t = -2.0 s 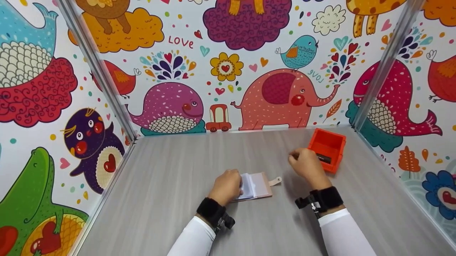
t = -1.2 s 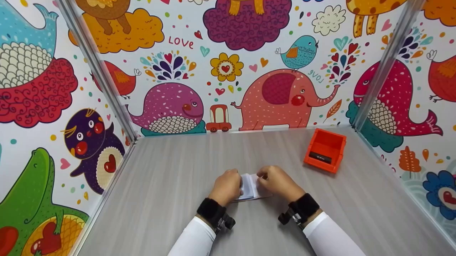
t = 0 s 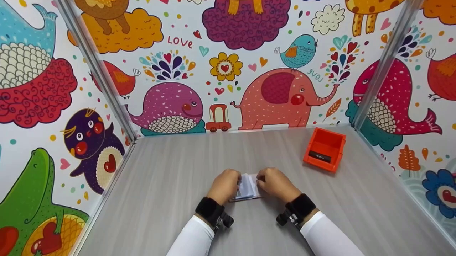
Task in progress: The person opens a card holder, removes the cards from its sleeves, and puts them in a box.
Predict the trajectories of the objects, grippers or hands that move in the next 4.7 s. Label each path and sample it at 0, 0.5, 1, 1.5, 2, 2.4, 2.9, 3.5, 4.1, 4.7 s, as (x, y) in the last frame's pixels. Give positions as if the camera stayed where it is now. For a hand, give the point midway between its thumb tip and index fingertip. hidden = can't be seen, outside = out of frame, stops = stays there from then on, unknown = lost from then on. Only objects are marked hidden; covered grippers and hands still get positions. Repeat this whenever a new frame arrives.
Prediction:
right hand: (258, 185) (258, 184) (250, 186) (249, 190) (256, 188) (258, 179) (262, 181) (255, 183) stops

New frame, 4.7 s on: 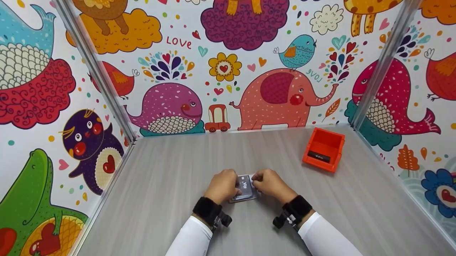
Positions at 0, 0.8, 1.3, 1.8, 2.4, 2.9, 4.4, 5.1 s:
black VIP card: (244, 186) (245, 186) (245, 185) (245, 185) (246, 185) (246, 186) (270, 166) (306, 148)
right hand: (253, 186) (252, 184) (251, 186) (252, 185) (250, 185) (248, 187) (272, 168) (308, 152)

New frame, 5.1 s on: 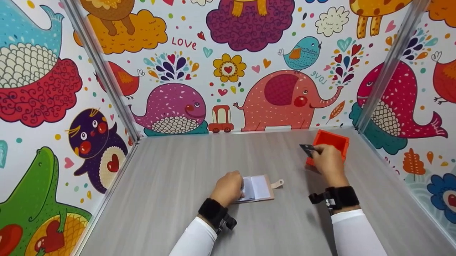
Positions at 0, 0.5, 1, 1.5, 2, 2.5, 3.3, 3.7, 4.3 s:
black VIP card: (310, 150) (321, 156) (318, 158) (317, 157) (316, 157) (319, 158) (324, 159) stops
right hand: (311, 154) (327, 159) (325, 168) (321, 169) (319, 168) (308, 161) (264, 178) (259, 186) (259, 186)

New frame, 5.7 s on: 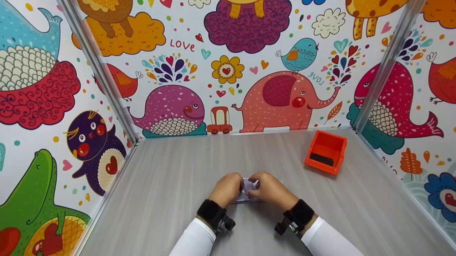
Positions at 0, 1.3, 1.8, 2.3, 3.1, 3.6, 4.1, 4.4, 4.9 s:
right hand: (248, 191) (261, 185) (264, 184) (265, 189) (255, 190) stops

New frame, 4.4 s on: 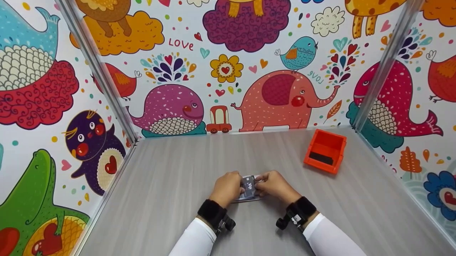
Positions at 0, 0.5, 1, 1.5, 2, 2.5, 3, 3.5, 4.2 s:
black VIP card: (248, 186) (250, 185) (250, 184) (260, 180) (281, 161) (308, 148) (323, 149) (317, 157) (316, 156)
right hand: (255, 188) (256, 188) (253, 188) (262, 183) (285, 165) (311, 152) (328, 154) (325, 160) (320, 168)

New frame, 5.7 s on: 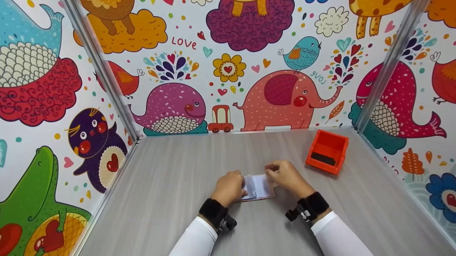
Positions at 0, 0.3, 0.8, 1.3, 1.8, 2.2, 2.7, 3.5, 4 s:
right hand: (266, 173) (259, 184) (261, 190) (261, 190) (261, 190) (262, 189) (251, 190) (253, 193) (258, 183)

